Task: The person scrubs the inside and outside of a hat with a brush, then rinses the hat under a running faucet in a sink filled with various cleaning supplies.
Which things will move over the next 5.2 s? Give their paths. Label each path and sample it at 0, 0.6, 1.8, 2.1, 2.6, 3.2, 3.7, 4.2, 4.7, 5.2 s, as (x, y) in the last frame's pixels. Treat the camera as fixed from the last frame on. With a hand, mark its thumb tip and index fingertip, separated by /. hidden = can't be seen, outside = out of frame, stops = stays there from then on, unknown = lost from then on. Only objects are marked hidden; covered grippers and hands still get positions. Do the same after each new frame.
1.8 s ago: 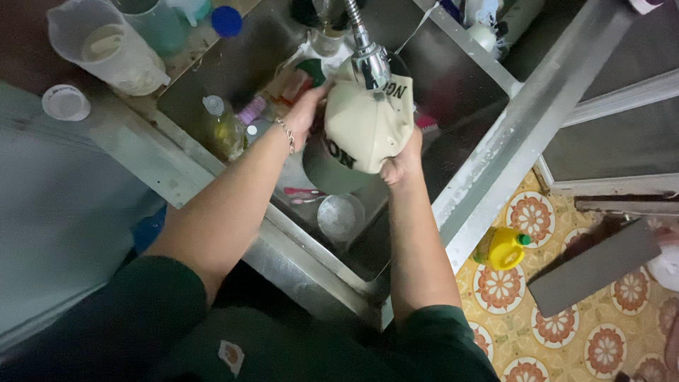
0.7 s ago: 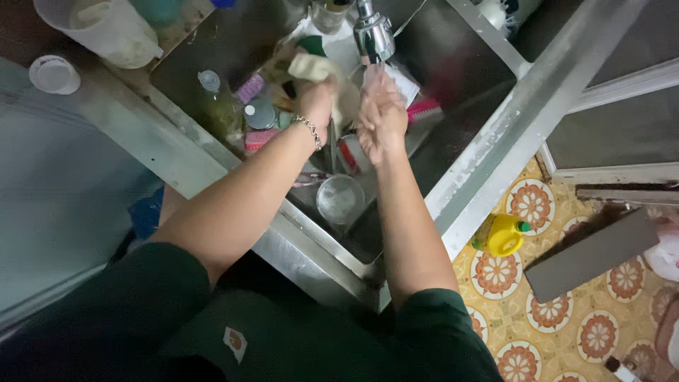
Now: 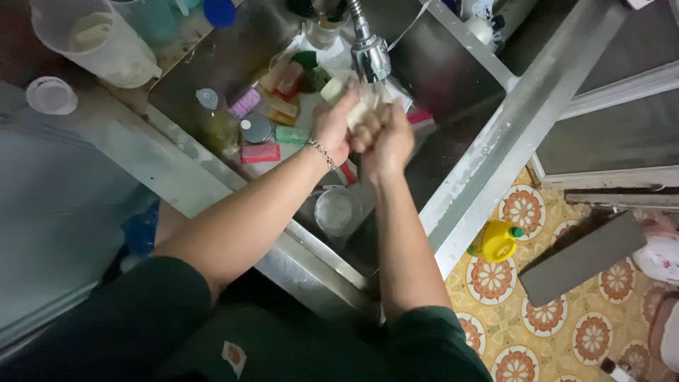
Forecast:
cream baseball cap with green brim: (355, 108) (382, 114) (369, 110) (392, 86) (401, 96) (371, 118) (346, 162) (357, 158) (352, 157) (389, 145)
left hand: (359, 81)/(360, 97) (362, 84)/(375, 91) (353, 85)/(342, 79) (364, 109)/(329, 77) (359, 79)/(343, 111) (340, 140)/(323, 132) (369, 139)/(355, 113) (382, 117)/(369, 116) (347, 116)/(380, 106) (352, 97)/(361, 92)
right hand: (399, 94)/(384, 121) (344, 193)/(396, 147) (381, 144)/(389, 140) (393, 120)/(404, 108) (387, 135)/(407, 125) (381, 151)/(386, 149) (384, 162)/(379, 163) (412, 155)/(409, 173) (416, 148)/(409, 158) (456, 157)/(449, 157)

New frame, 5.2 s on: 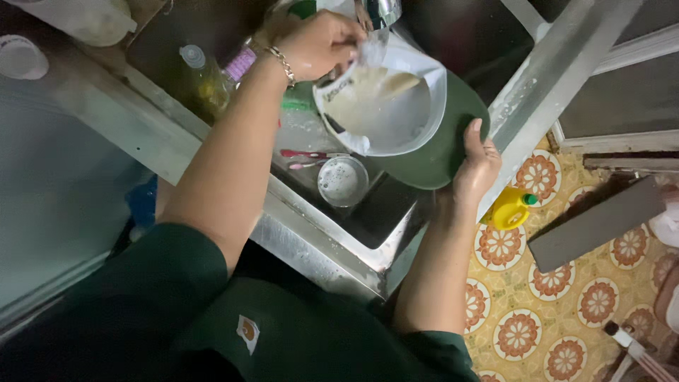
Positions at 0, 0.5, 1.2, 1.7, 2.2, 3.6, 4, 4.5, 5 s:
cream baseball cap with green brim: (398, 106) (384, 82) (353, 69) (392, 56) (398, 67) (272, 78) (281, 118) (295, 141) (328, 155)
red scrub brush with white bristles: (351, 136) (351, 136) (351, 136) (351, 136) (351, 136) (328, 173) (336, 182) (355, 203) (335, 267)
left hand: (356, 50)/(367, 44) (354, 5)/(334, 4) outside/(302, 6) (299, 26)/(306, 5) (347, 73)/(335, 63) (302, 128)/(265, 122) (294, 162)/(267, 153) (330, 191)/(308, 188) (334, 215)/(333, 196)
right hand: (474, 119)/(466, 119) (443, 110)/(445, 103) (381, 93)/(382, 97) (432, 85)/(441, 78) (449, 82)/(456, 73) (330, 175)/(338, 176) (337, 178)/(342, 178) (403, 187)/(388, 181) (367, 202)/(378, 226)

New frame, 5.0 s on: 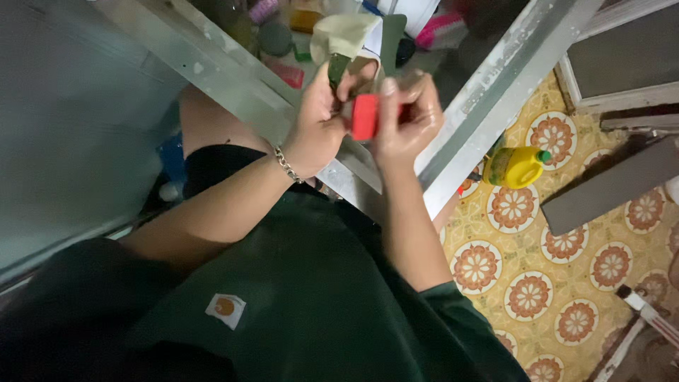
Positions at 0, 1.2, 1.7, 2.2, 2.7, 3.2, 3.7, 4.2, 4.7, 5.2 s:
cream baseball cap with green brim: (355, 48) (364, 75) (365, 70) (366, 60) (363, 57) (361, 57) (361, 60) (359, 50) outside outside
red scrub brush with white bristles: (369, 116) (407, 110) (405, 110) (406, 104) (401, 108) (396, 112) (392, 121) (381, 106) (458, 35) (475, 15)
left hand: (360, 112)/(360, 86) (366, 127)/(342, 102) (357, 121)/(356, 74) (368, 113)/(329, 92) (364, 126)/(328, 103) (374, 116)/(337, 92) (364, 124)/(324, 95) (358, 113)/(330, 76) (374, 10)/outside outside
right hand: (392, 82)/(400, 112) (424, 79)/(434, 109) (423, 79)/(429, 112) (427, 77)/(426, 107) (424, 83)/(423, 113) (421, 85)/(419, 117) (412, 87)/(412, 119) (396, 71)/(398, 103) (477, 34)/(466, 64) (490, 32)/(483, 34)

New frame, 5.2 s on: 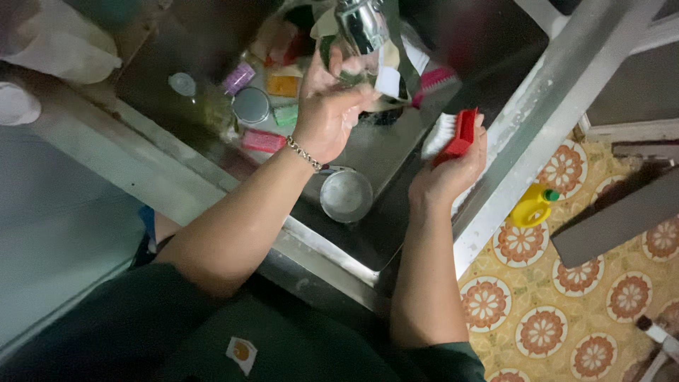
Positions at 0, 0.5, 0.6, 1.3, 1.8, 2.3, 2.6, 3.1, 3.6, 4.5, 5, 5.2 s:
cream baseball cap with green brim: (363, 58) (383, 79) (385, 77) (375, 78) (370, 81) (341, 51) (347, 106) (370, 103) (362, 91) (410, 66) (363, 69) (316, 56)
red scrub brush with white bristles: (453, 135) (400, 139) (422, 126) (377, 147) (366, 150) (355, 178) stops
left hand: (372, 92)/(337, 75) (389, 136)/(375, 107) (384, 136)/(358, 116) (368, 144)/(348, 112) (366, 131)/(338, 106) (344, 83)/(315, 70) (344, 32)/(347, 43) (337, 51)/(343, 63) (329, 24)/(328, 6) (373, 72)/(381, 80) (328, 86)/(328, 51) (297, 61)/(279, 50)
right hand: (478, 122)/(470, 124) (430, 114)/(431, 144) (459, 106)/(452, 135) (391, 111)/(408, 138) (378, 113)/(399, 140) (359, 112)/(368, 81) (382, 76)/(368, 90) (451, 61)/(411, 45) (412, 80)/(382, 71) (454, 86)/(449, 70) (394, 92)/(400, 83) (364, 81)/(365, 67)

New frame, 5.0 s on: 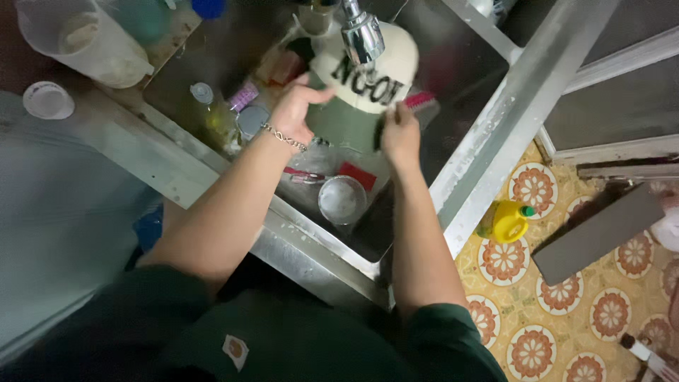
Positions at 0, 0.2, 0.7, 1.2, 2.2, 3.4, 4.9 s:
cream baseball cap with green brim: (363, 85) (324, 73) (325, 95) (362, 112) (349, 111) (355, 81) (352, 102)
left hand: (336, 94)/(334, 69) (312, 71)/(294, 66) (302, 84)/(298, 82) (347, 117)/(342, 79) (350, 104)/(340, 68) (377, 103)/(371, 56) (358, 73)/(332, 65)
right hand: (388, 107)/(393, 101) (363, 97)/(363, 86) (385, 78)/(380, 108) (364, 149)/(376, 149) (328, 184)/(380, 140) (372, 153)/(378, 133) (362, 130)/(359, 129)

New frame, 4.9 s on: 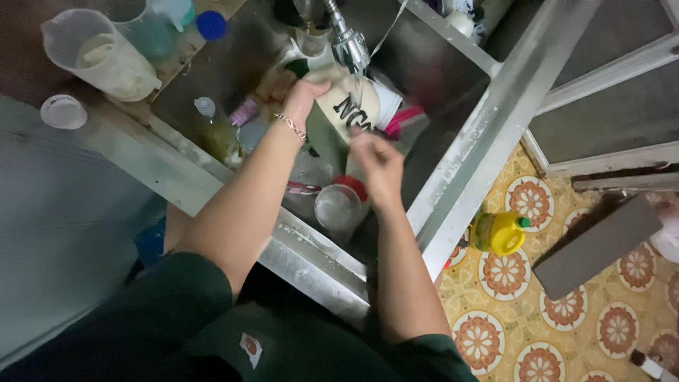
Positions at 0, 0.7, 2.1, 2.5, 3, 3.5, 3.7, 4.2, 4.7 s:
cream baseball cap with green brim: (342, 115) (335, 122) (364, 133) (354, 100) (357, 101) (354, 114) (344, 107) (324, 83) (325, 97)
left hand: (348, 89)/(324, 83) (281, 65)/(312, 76) (356, 98)/(351, 101) (351, 80)/(356, 81) (327, 67)/(338, 81) (324, 74)/(321, 85) (316, 39)/(313, 43) (361, 77)/(364, 87) (312, 84)/(309, 91)
right hand: (352, 139)/(348, 139) (376, 96)/(369, 83) (410, 93)/(404, 101) (377, 105)/(377, 109) (365, 166)/(359, 158) (378, 146)/(380, 142) (353, 136)/(372, 128) (337, 116)/(352, 83) (356, 92)/(353, 88)

